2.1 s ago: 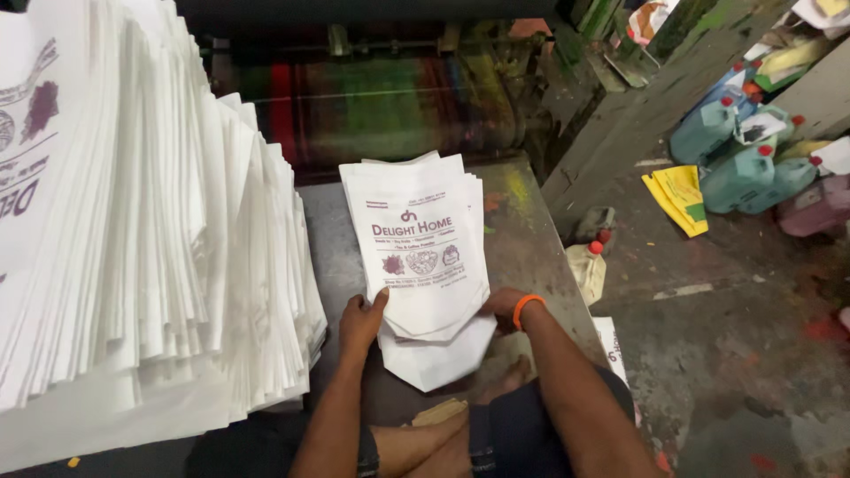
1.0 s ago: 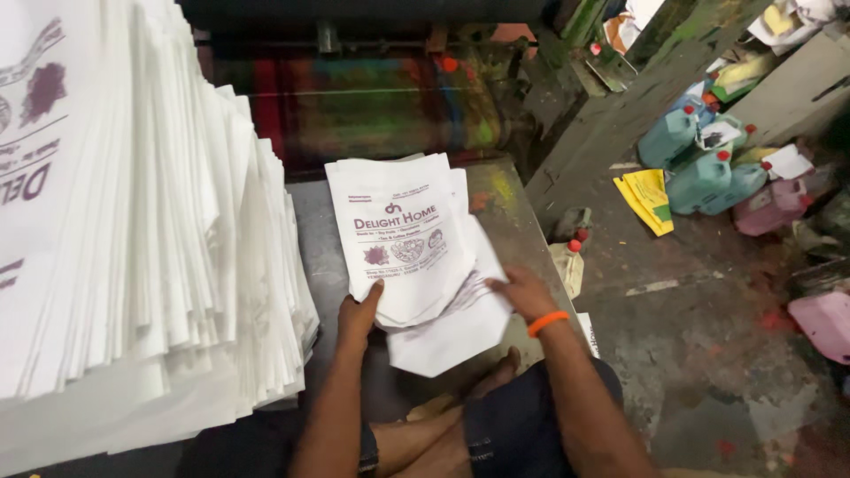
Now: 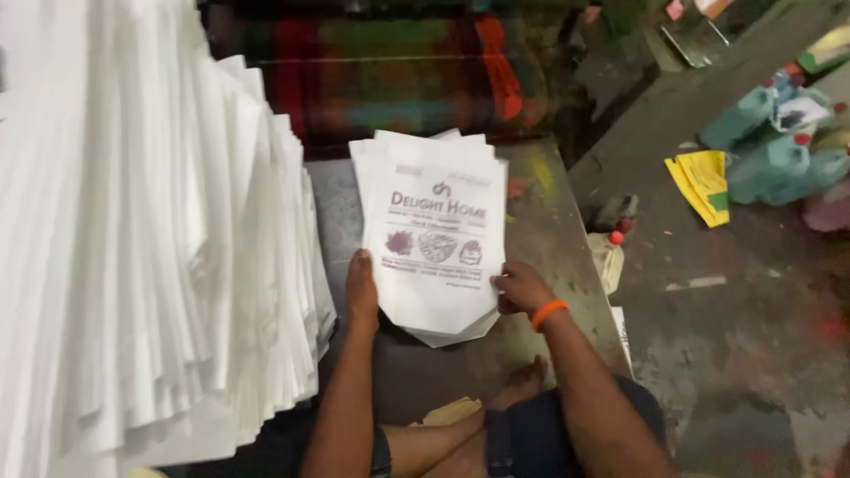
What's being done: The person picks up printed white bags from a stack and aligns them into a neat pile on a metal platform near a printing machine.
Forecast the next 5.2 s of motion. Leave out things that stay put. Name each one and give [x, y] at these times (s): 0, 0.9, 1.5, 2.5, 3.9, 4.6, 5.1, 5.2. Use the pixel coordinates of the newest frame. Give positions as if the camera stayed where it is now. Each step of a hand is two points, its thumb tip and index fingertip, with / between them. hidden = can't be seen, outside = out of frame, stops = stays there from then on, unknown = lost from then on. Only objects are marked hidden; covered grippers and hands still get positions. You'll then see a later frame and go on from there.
stack of printed white bags: [432, 242] [427, 245] [420, 273] [474, 238] [468, 259] [475, 268] [485, 267] [487, 273]
left hand: [363, 257]/[367, 252] [387, 246]/[371, 248] [380, 268]/[387, 269] [409, 258]/[392, 227] [393, 298]/[391, 303] [402, 258]/[380, 275] [424, 261]/[396, 265] [429, 266]/[416, 268]
right hand: [490, 276]/[490, 281] [467, 208]/[470, 226] [457, 259]/[448, 271] [523, 237]/[536, 206] [556, 258]/[568, 279] [570, 274]/[577, 279] [561, 258]/[568, 282] [560, 260]/[565, 285]

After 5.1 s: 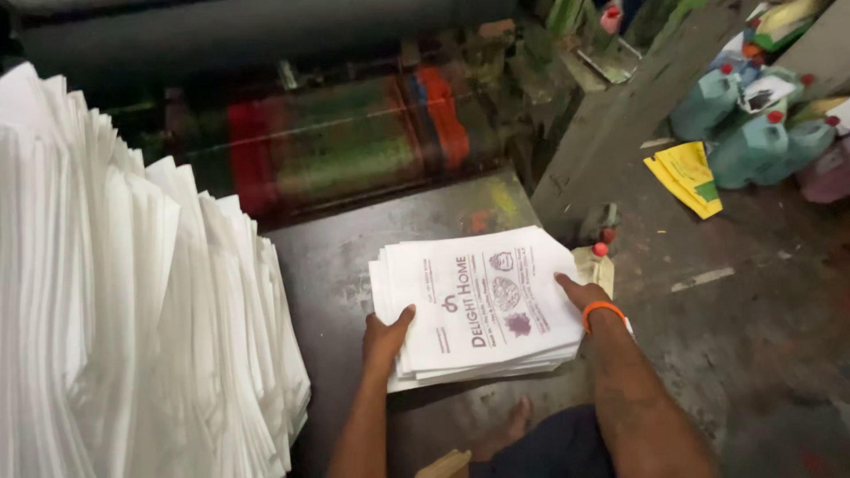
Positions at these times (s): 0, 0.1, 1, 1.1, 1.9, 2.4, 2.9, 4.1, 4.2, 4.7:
stack of printed white bags: [478, 304] [480, 311] [459, 317] [461, 313] [471, 287] [474, 321] [476, 275] [460, 302] [453, 298] [435, 312]
left hand: [410, 313]/[386, 321] [415, 318]/[406, 321] [378, 319]/[386, 329] [391, 318]/[389, 312] [376, 291]/[380, 273] [396, 307]/[400, 307] [392, 305]/[384, 282] [416, 336]/[382, 339] [439, 343]/[412, 348] [388, 306]/[356, 316]
right hand: [556, 279]/[572, 302] [555, 282]/[569, 305] [533, 278]/[529, 288] [525, 285]/[531, 277] [558, 257]/[554, 244] [561, 278]/[552, 291] [569, 264]/[571, 243] [512, 261]/[530, 235] [489, 271]/[511, 249] [461, 299]/[477, 309]

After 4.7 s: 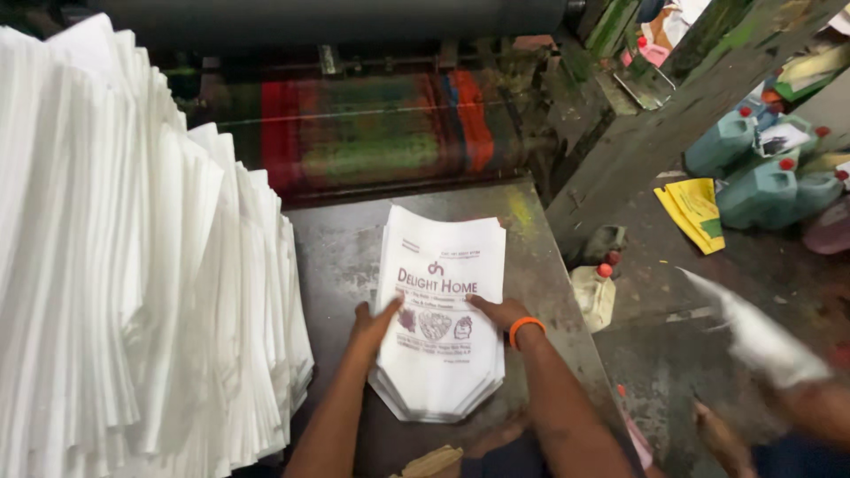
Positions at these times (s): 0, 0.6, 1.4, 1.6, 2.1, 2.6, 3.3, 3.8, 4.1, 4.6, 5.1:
stack of printed white bags: [440, 312] [438, 290] [455, 299] [452, 300] [451, 324] [437, 347] [408, 316] [409, 292] [377, 270] [406, 295] [384, 302]
left hand: [396, 300]/[362, 306] [402, 312]/[393, 286] [399, 338]/[335, 252] [393, 332]/[349, 253] [387, 305]/[386, 298] [392, 334]/[389, 339] [371, 329]/[373, 320] [415, 303]/[419, 302] [437, 301]/[439, 301] [374, 316]/[375, 308] [355, 311]/[368, 310]
right hand: [468, 302]/[481, 314] [474, 291]/[475, 282] [497, 298]/[502, 262] [494, 298]/[502, 265] [488, 278]/[486, 274] [474, 312]/[476, 332] [490, 327]/[485, 340] [496, 342]/[487, 330] [548, 359]/[543, 349] [486, 334]/[481, 336] [468, 317]/[458, 309]

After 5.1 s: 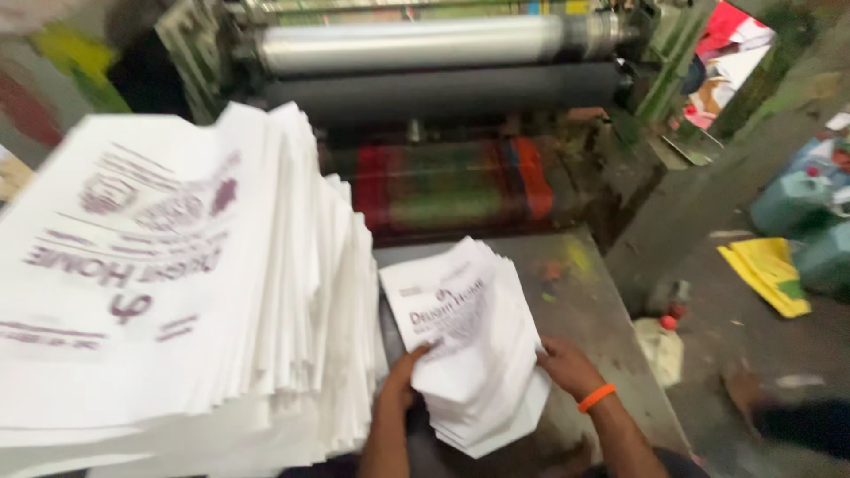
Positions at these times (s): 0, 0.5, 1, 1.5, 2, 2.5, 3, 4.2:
stack of printed white bags: [456, 339] [479, 338] [484, 375] [475, 349] [485, 350] [487, 346] [474, 344] [488, 329]
printed white bag: [505, 358] [624, 295] [488, 305] [478, 321] [488, 327] [485, 330] hidden hidden
small bunch of printed white bags: hidden [578, 391] [578, 391] [590, 390] [592, 382] [588, 290] [475, 347] hidden
left hand: [429, 346]/[439, 348] [457, 356]/[454, 340] [421, 336]/[437, 343] [445, 360]/[433, 355] [453, 368]/[440, 351] [443, 351]/[439, 345] [432, 362]/[417, 363] [458, 359]/[452, 341]
right hand: [535, 355]/[525, 348] [642, 266]/[632, 261] [554, 326]/[545, 325] [606, 373]/[639, 364] [603, 374]/[631, 363] [620, 264]/[623, 242] [527, 327]/[549, 336] [536, 348]/[530, 326]

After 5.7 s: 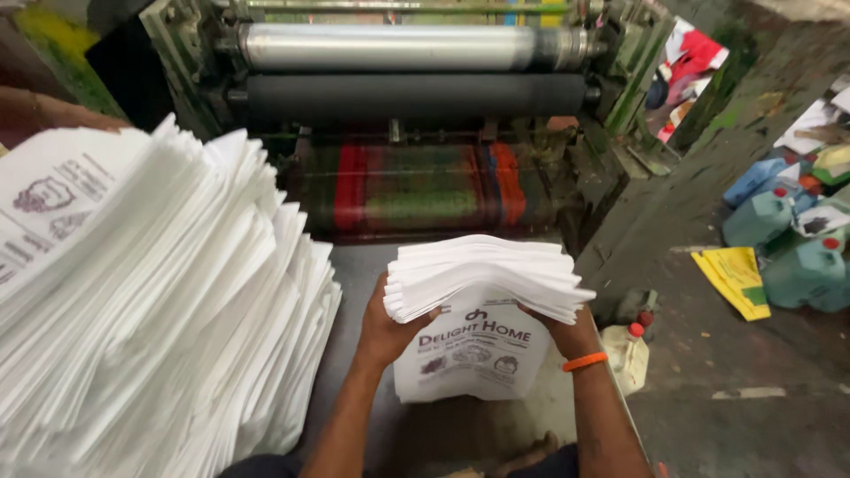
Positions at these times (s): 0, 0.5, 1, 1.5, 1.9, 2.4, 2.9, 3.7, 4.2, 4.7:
stack of printed white bags: [478, 312] [457, 358] [460, 355] [466, 361] [467, 359] [476, 306] [486, 312] [469, 364] [486, 341] [472, 329]
left hand: [441, 314]/[415, 269] [402, 371]/[384, 368] [390, 317]/[357, 326] [407, 330]/[381, 352] [406, 348]/[403, 356] [412, 318]/[414, 309] [407, 327]/[403, 308] [408, 353]/[408, 353] [433, 345]/[404, 336] [423, 342]/[396, 331]
right hand: [521, 280]/[545, 240] [535, 318]/[535, 296] [527, 357]/[562, 369] [527, 359]/[556, 376] [530, 334]/[528, 351] [548, 309]/[547, 302] [562, 312]/[563, 292] [533, 354]/[538, 362] unknown

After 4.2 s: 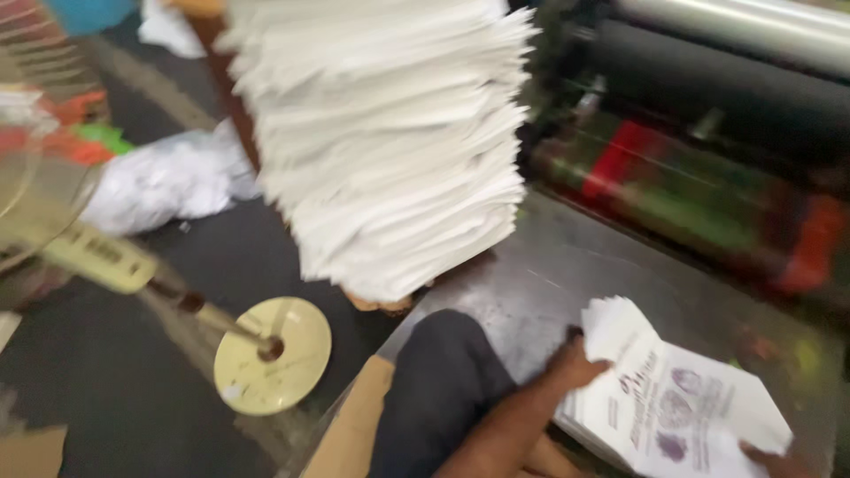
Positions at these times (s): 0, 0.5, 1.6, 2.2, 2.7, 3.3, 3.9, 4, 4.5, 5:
stack of printed white bags: [671, 405] [673, 383] [600, 347] [597, 366] [593, 391] [656, 329] [672, 341] [676, 337] [595, 381] [602, 375]
left hand: [608, 363]/[580, 333] [608, 353]/[583, 324] [601, 318]/[614, 300] [583, 335]/[548, 320] [569, 354]/[540, 336] [604, 322]/[606, 295] [623, 328]/[625, 297] [630, 316]/[623, 287] [582, 322]/[564, 313] [597, 384]/[592, 374]

